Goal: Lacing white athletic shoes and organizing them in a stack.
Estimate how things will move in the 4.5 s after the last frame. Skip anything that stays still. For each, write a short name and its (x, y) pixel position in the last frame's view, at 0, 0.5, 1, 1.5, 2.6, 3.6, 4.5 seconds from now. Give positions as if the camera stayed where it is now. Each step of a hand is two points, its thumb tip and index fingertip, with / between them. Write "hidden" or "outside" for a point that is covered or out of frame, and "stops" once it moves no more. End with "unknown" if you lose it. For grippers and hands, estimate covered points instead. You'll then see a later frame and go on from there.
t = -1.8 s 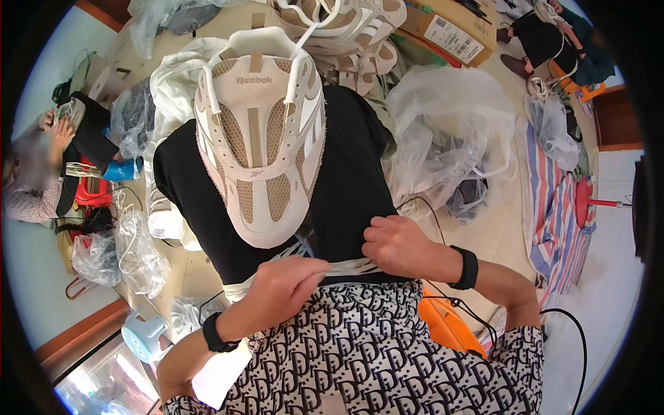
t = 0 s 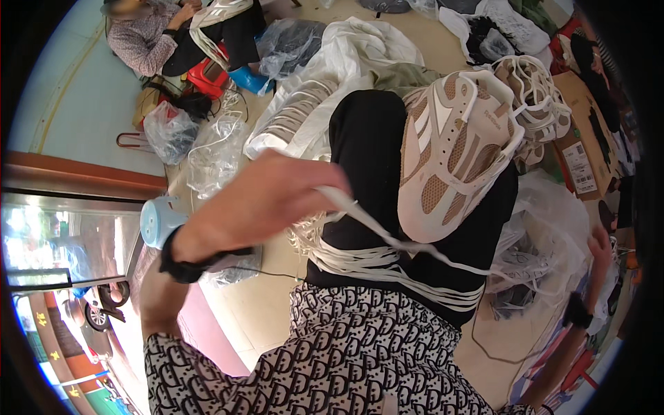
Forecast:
beige and white Reebok shoe upper: (456, 156) (456, 156) (456, 156) (456, 156) (476, 155) (469, 155) (465, 155)
flat white shoelace: (425, 249) (460, 229) (459, 220) (452, 244) (470, 191) (460, 187) (449, 187)
left hand: (327, 206)/(336, 197) (378, 224)/(371, 224) (344, 190)/(342, 204) (444, 254)/(430, 263) (465, 163)/(486, 151) (474, 132)/(494, 96) (481, 125)/(491, 92)
right hand: (593, 252)/(597, 237) (536, 268)/(535, 277) (561, 267)/(559, 261) (447, 267)/(446, 225) (472, 209)/(477, 205) (470, 194)/(477, 200) (455, 192)/(457, 189)

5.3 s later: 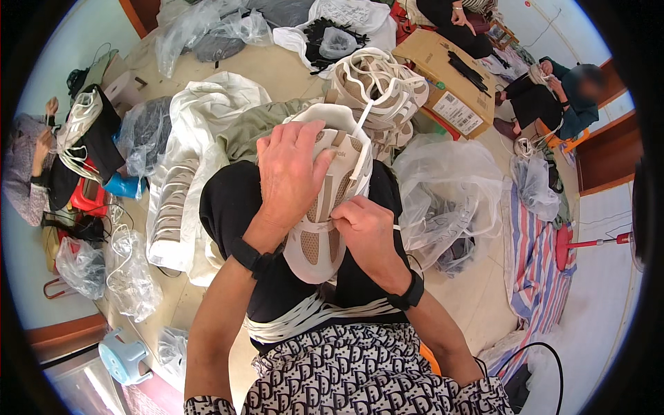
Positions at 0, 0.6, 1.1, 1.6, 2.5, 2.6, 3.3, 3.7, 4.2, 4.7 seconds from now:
flat white shoelace: (328, 222) (329, 223) (317, 224) (383, 225) (332, 222) (332, 222) (395, 224) (393, 224) (331, 225) (333, 224)
left hand: (326, 154)/(322, 124) (324, 152)/(319, 125) (324, 152)/(318, 124) (326, 152)/(317, 127) (312, 212)/(315, 190) (311, 223)/(315, 203) (319, 221)/(309, 224) (316, 224)/(306, 227) (318, 226)/(312, 227) (311, 232)/(314, 227)
right hand: (340, 217)/(339, 217) (339, 223)/(340, 216) (325, 225)/(325, 220) (310, 235)/(311, 229) (348, 213)/(348, 208) (354, 213)/(353, 208) (332, 218)/(335, 214) (327, 223)/(326, 214) (346, 231)/(345, 225) (340, 230)/(341, 220)

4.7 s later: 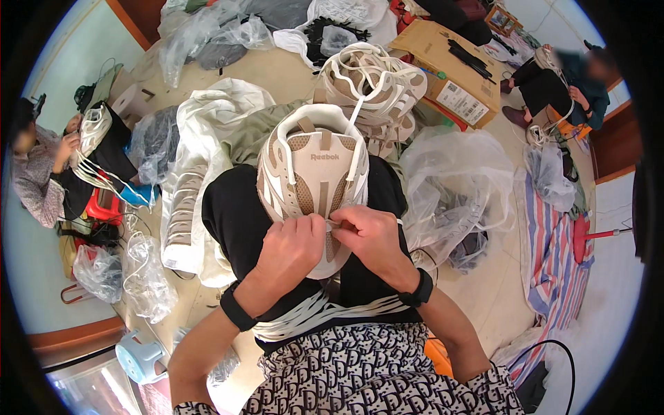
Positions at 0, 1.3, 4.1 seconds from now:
flat white shoelace: (330, 223) (385, 221) hidden
left hand: (309, 232)/(310, 227) (291, 228)/(290, 223) unknown
right hand: (338, 229)/(338, 219) (304, 226)/(311, 223) unknown

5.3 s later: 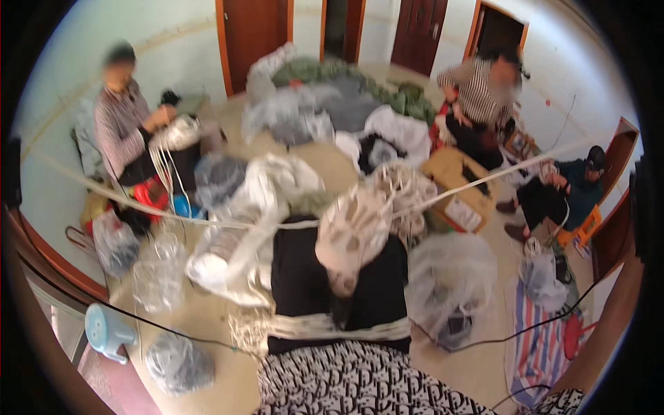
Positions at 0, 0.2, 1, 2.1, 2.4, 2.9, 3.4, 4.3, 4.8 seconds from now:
beige and white Reebok shoe upper: hidden (363, 191) (365, 242) (365, 241) (364, 240) (362, 241) stops
flat white shoelace: (407, 155) (362, 192) (358, 261) (354, 253) (352, 256) (348, 258) (350, 256) (355, 253) (345, 256)

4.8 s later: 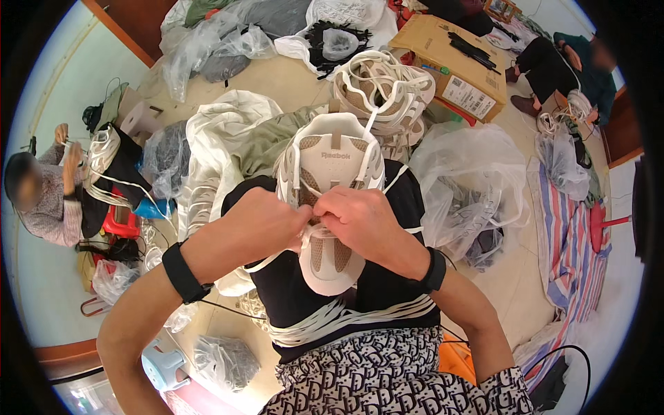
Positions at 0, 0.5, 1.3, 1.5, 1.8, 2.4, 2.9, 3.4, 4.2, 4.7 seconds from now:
beige and white Reebok shoe upper: (332, 197) (326, 205) (331, 206) (331, 207) (331, 204) (350, 203) (349, 205) (348, 202) stops
flat white shoelace: (316, 228) (306, 237) (333, 231) (325, 232) (355, 237) (379, 229) (372, 232) (377, 229) (369, 227) (366, 223)
left hand: (295, 235)/(292, 219) (295, 245)/(285, 239) (321, 254)/(310, 238) (319, 245)/(318, 232) (333, 231)/(337, 223) (380, 208)/(379, 203) (379, 212)/(377, 209) (387, 206)/(383, 208) (367, 211)/(377, 200) (363, 221)/(362, 217)
right hand: (325, 214)/(326, 209) (306, 232)/(310, 227) (354, 213)/(361, 208) (335, 240)/(339, 228) (338, 280)/(335, 270) (390, 240)/(390, 234) (374, 240)/(381, 238) (376, 237)/(381, 235) (379, 232)/(387, 216) (376, 229)/(387, 225)

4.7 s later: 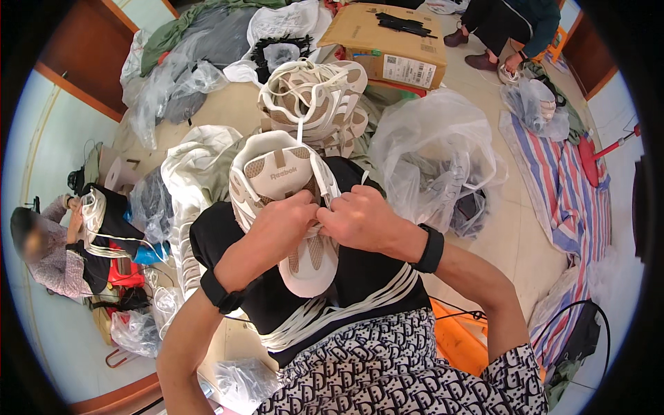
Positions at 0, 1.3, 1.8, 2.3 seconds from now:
beige and white Reebok shoe upper: (288, 207) (284, 208) (280, 206) (275, 213)
flat white shoelace: (315, 223) (298, 233) (294, 232) (286, 237)
left hand: (313, 222)/(311, 218) (286, 217)/(296, 209) (277, 208)/(297, 197) (269, 214)/(276, 201)
right hand: (326, 226)/(334, 219) (301, 226)/(309, 222) (286, 213)/(290, 207) (285, 234)/(282, 208)

